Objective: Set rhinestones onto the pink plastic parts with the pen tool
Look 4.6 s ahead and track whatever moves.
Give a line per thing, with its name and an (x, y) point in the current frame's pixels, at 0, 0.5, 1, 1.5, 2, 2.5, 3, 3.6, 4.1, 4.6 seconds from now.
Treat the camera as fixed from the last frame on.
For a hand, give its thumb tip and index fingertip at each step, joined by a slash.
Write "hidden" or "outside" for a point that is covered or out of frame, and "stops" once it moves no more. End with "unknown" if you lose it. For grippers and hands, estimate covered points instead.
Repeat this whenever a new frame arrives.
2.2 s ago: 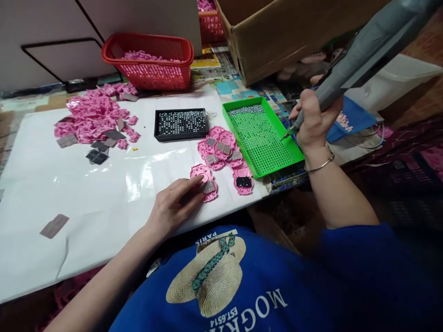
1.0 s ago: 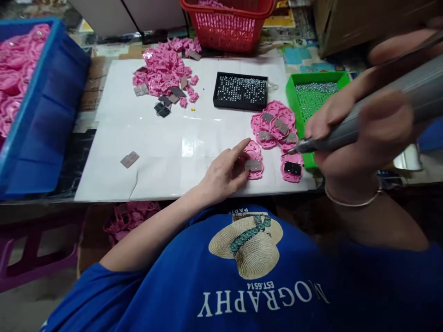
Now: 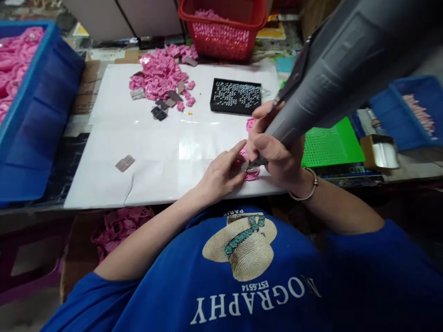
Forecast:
gray electric screwdriver: (336, 74) outside (431, 20) (424, 23) outside (339, 88) outside (441, 17) outside outside
left hand: (243, 171)/(249, 148) (244, 172)/(248, 142) (244, 172)/(247, 143) (244, 172)/(245, 143) (244, 172)/(246, 140) (242, 173)/(239, 128) (243, 170)/(238, 132) (243, 170)/(237, 133) (243, 170)/(238, 132) (245, 172)/(241, 131)
right hand: (250, 143)/(250, 117) (373, 63)/(373, 56) (347, 71)/(341, 65) (334, 76)/(337, 66) (363, 56)/(370, 44) (288, 115)/(295, 81) (380, 51)/(374, 42) (349, 68)/(338, 63) (346, 72)/(339, 66) (416, 40)/(437, 14)

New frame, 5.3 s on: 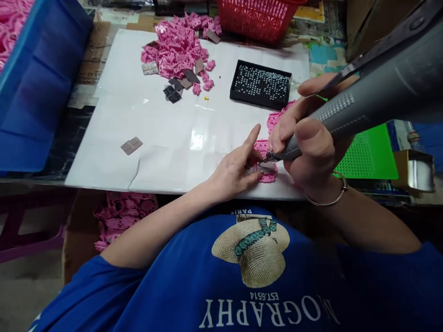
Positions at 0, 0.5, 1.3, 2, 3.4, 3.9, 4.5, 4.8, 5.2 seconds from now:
pink shell with gray plate: (265, 161) (267, 166) (254, 150) (193, 136) (189, 147) (147, 143) stops
pink shell with black plate: (307, 172) (307, 172) (307, 172) (307, 172) (307, 172) (307, 172) (285, 157) stops
pink shell with gray plate: hidden hidden hidden hidden (225, 145) (216, 136) (194, 135) (186, 132) (195, 138)
pink shell with gray plate: hidden hidden hidden hidden hidden (238, 145) (215, 138) (204, 135) (218, 143)
pink shell with gray plate: hidden hidden hidden hidden (279, 134) (257, 133) (218, 156) stops
pink shell with gray plate: hidden hidden hidden hidden (307, 140) (282, 131) (260, 145) (260, 145) (273, 138)
left hand: (258, 172)/(266, 125) (259, 172)/(268, 134) (243, 160)/(252, 122) (191, 146)/(199, 122) (200, 166)/(203, 136) (236, 170)/(240, 142) (216, 162)/(216, 141) (209, 155)/(207, 141) (223, 165)/(223, 150)

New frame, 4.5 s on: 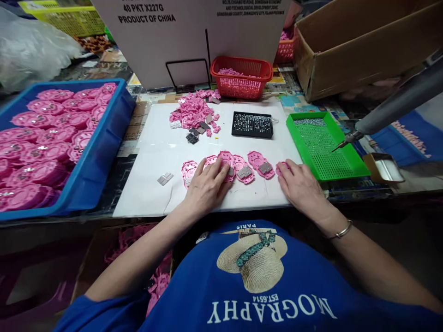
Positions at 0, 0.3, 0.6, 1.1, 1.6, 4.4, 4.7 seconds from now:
pink shell with gray plate: (210, 164) (205, 163) (212, 166) (199, 170) (209, 165) (203, 173) (203, 173)
pink shell with gray plate: (226, 164) (218, 164) (229, 167) (215, 172) (229, 166) (220, 171) (220, 171)
pink shell with gray plate: (262, 165) (262, 165) (270, 158) (251, 170) (263, 161) (251, 160) (251, 160)
left hand: (231, 182)/(229, 166) (225, 177)/(222, 167) (237, 183)/(235, 172) (221, 190)/(216, 164) (240, 186)/(240, 166) (275, 190)/(278, 175) (271, 190)/(274, 178)
right hand: (279, 175)/(277, 164) (273, 171)/(273, 158) (268, 171)/(268, 160) (257, 176)/(259, 156) (260, 178)/(262, 159) unknown

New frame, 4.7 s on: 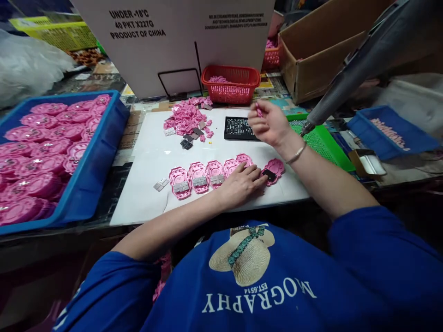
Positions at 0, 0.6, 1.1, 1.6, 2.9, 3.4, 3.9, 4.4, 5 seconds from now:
handful of small pink pieces: (260, 112) (257, 123) hidden hidden hidden hidden hidden hidden hidden
right hand: (255, 101)/(257, 106) (246, 111)/(249, 113) unknown

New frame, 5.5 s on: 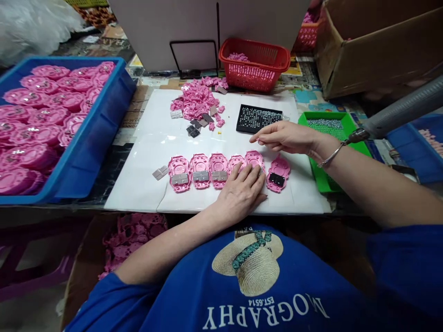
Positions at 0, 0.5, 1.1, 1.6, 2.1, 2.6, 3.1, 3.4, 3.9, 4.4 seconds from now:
left hand: (265, 193)/(265, 175) (265, 194)/(265, 177) (264, 194)/(264, 176) (254, 192)/(255, 175) (239, 190)/(239, 176) (239, 191)/(239, 176) (238, 190)/(239, 176) (239, 191)/(239, 176) (239, 191)/(239, 176) (221, 182)/(218, 167)
right hand: (254, 140)/(251, 144) (248, 147)/(255, 151) (242, 154)/(251, 153) (252, 141)/(244, 135) (235, 138)/(231, 142) (224, 149)/(232, 150) (227, 156)/(231, 157) (225, 156)/(231, 157) (221, 146)/(226, 146) (216, 141)/(216, 138)

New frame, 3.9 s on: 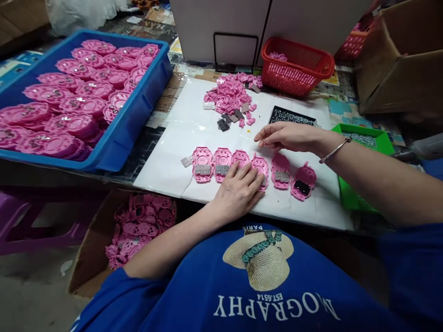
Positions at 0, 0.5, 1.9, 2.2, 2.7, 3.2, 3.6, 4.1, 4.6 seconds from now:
left hand: (263, 191)/(264, 177) (248, 179)/(247, 164) (252, 182)/(250, 170) (252, 183)/(251, 171) (253, 183)/(252, 170) (234, 182)/(230, 167) (232, 180)/(230, 167) stops
right hand: (253, 144)/(257, 145) (249, 138)/(250, 136) (237, 149)/(244, 151) (234, 153)/(239, 149) (270, 151)/(273, 151) (247, 138)/(246, 141) (221, 148)/(220, 148) stops

